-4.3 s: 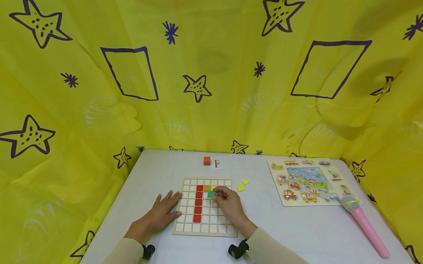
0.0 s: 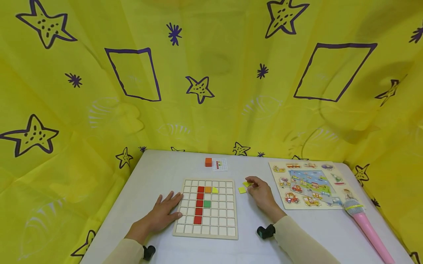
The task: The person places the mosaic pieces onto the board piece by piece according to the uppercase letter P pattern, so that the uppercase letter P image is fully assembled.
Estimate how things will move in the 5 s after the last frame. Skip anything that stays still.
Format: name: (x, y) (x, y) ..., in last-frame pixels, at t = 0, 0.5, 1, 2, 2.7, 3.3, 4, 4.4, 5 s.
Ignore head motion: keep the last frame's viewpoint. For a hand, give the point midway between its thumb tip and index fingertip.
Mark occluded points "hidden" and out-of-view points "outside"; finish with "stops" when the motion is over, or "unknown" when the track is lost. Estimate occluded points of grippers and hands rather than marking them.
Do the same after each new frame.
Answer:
yellow quarter-circle tile: (247, 184) (247, 185) (246, 186) (249, 195) (249, 195) (249, 194) (236, 193) (226, 196) (216, 201)
right hand: (251, 184) (250, 185) (249, 186) (253, 197) (252, 196) (252, 193) (240, 194) (229, 195) (219, 202)

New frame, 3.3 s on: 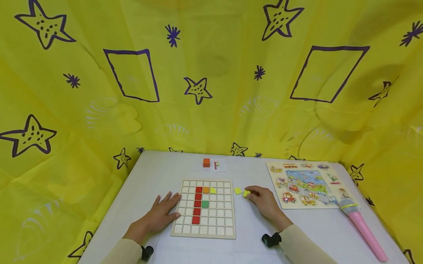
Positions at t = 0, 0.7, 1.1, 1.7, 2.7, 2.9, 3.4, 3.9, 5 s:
yellow quarter-circle tile: (247, 194) (233, 193) (223, 196) (214, 202) stops
right hand: (250, 193) (237, 194) (227, 195) (217, 202) (215, 204) (215, 204) (219, 198) (235, 190) (243, 191)

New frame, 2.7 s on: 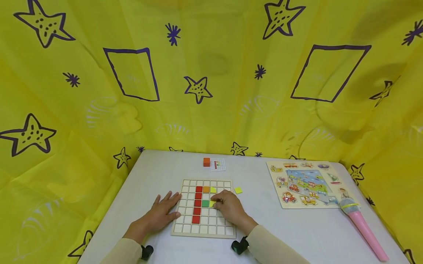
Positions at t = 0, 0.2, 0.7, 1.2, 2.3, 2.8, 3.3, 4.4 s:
yellow square tile: (238, 190) (238, 190) (238, 190) (238, 190) (238, 190) (239, 187) (240, 184) (217, 190)
right hand: (215, 203) (215, 203) (219, 197) (235, 190) (243, 191) (244, 188) (245, 185) (222, 191)

